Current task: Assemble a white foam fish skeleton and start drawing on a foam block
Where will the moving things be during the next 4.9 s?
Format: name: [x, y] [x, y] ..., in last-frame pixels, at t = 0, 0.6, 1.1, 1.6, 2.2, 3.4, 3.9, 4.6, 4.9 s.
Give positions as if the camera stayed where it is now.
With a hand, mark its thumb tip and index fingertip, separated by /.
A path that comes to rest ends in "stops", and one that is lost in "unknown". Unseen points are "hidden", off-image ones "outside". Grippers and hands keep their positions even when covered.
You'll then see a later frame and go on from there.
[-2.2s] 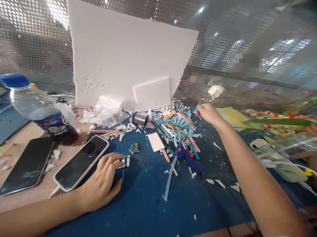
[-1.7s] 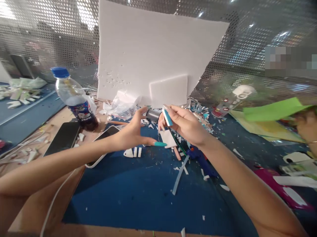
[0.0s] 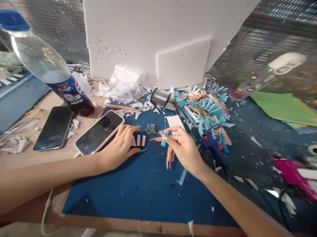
blue and white foam strip: [164, 140] [153, 147] [152, 148] [157, 149] [157, 151] [164, 135] [170, 140] [143, 159] [144, 159]
left hand: [140, 147]/[141, 131] [140, 146]/[142, 132] [140, 152]/[143, 137] [137, 155]/[139, 153] [136, 156]/[140, 154] [137, 154]/[142, 153] [136, 153]/[142, 153] [142, 161]/[137, 161] [138, 153]/[140, 161]
right hand: [162, 133]/[164, 135] [155, 139]/[155, 142] [156, 140]/[155, 134] [172, 130]/[166, 140] [152, 155]/[161, 148] [173, 140]/[170, 147] [179, 144]/[179, 151] [152, 164]/[152, 177] [152, 163]/[152, 176]

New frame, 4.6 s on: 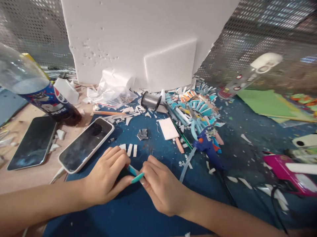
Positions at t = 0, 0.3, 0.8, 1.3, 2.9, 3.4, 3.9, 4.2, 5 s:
blue and white foam strip: [133, 170] [134, 170] [135, 170] [152, 149] [156, 157] [154, 151] [150, 144] [149, 143] [145, 137]
left hand: [131, 172]/[127, 172] [127, 163]/[129, 172] [122, 159]/[125, 171] [118, 132]/[116, 139] [149, 145]/[137, 154] [146, 139]/[135, 148] [143, 133]/[132, 142] [142, 131]/[131, 140] [139, 126]/[128, 135]
right hand: [142, 176]/[143, 189] [142, 174]/[143, 188] [144, 174]/[143, 187] [158, 152]/[160, 169] [223, 102]/[224, 98] unknown

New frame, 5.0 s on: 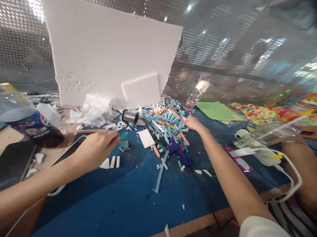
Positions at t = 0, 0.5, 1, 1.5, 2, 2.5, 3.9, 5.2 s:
dark gray and white foam block: hidden [151, 129] [117, 170] [116, 176] [119, 181] [119, 180] hidden [112, 179]
left hand: [118, 136]/[109, 145] [110, 131]/[110, 121] [117, 178]/[120, 156] [118, 187]/[118, 164] [121, 189]/[122, 168] [120, 189]/[123, 167] [112, 188]/[114, 171] [92, 229]/[114, 207]
right hand: [181, 119]/[184, 117] [149, 127]/[145, 131] [115, 169]/[111, 168] [148, 172]/[153, 178] [156, 168]/[161, 173] [157, 151]/[157, 152] unknown

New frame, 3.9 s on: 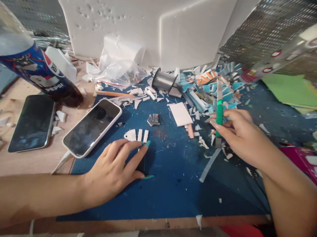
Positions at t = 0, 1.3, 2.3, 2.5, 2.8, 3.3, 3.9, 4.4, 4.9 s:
left hand: [142, 168]/[145, 150] [122, 201]/[143, 187] [123, 193]/[142, 183] [123, 193]/[142, 182] [123, 191]/[143, 181] [123, 189]/[144, 178] [136, 176]/[137, 144] [142, 163]/[145, 140] [141, 160]/[145, 147]

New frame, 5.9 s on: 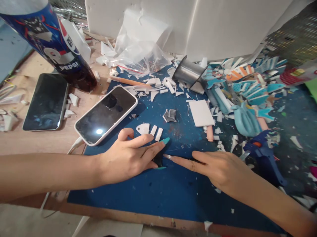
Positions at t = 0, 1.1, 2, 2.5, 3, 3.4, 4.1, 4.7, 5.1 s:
dark gray and white foam block: [158, 159] [157, 160] [156, 159] [156, 159] [156, 160] [157, 161] [159, 160] [158, 163] [163, 152]
left hand: [159, 158]/[161, 143] [158, 164]/[165, 147] [161, 167]/[163, 144] [161, 169]/[163, 144] [161, 169]/[163, 145] [161, 165]/[163, 147] [162, 164]/[162, 145] [160, 169]/[168, 148] [180, 182]/[181, 143]
right hand: [206, 159]/[172, 155] [209, 166]/[176, 159] [207, 175]/[171, 160] [208, 181]/[170, 162] [207, 184]/[170, 161] [205, 180]/[169, 161] [213, 178]/[174, 161] unknown

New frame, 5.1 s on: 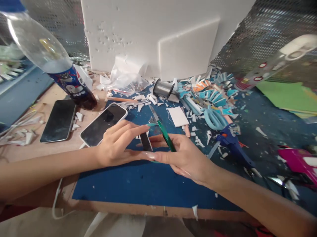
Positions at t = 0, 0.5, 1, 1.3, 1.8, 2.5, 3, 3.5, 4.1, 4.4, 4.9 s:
dark gray and white foam block: [146, 142] [147, 136] [153, 143] [151, 149] [150, 147] [150, 145] [142, 121] [154, 129] [148, 131] [149, 131] [150, 137]
green utility knife: [164, 132] [164, 126] [166, 126] [163, 129] [162, 128] [163, 128] [197, 96] [221, 84] [209, 96] [209, 98] [171, 126]
left hand: [155, 157]/[150, 128] [155, 149]/[151, 126] [154, 159]/[156, 129] [151, 143]/[149, 127] [150, 140]/[149, 126] [149, 137]/[144, 120] [141, 114]/[139, 110] [147, 134]/[152, 131] [148, 133]/[147, 120] [147, 133]/[147, 122] [150, 141]/[148, 121]
right hand: [148, 158]/[147, 142] [151, 151]/[154, 140] [150, 151]/[161, 136] [150, 156]/[157, 135] [149, 154]/[155, 134] [150, 152]/[156, 135] [179, 111]/[182, 107] [208, 92]/[210, 92] [210, 102]/[214, 95] [210, 103]/[208, 95] [155, 135]/[157, 141]

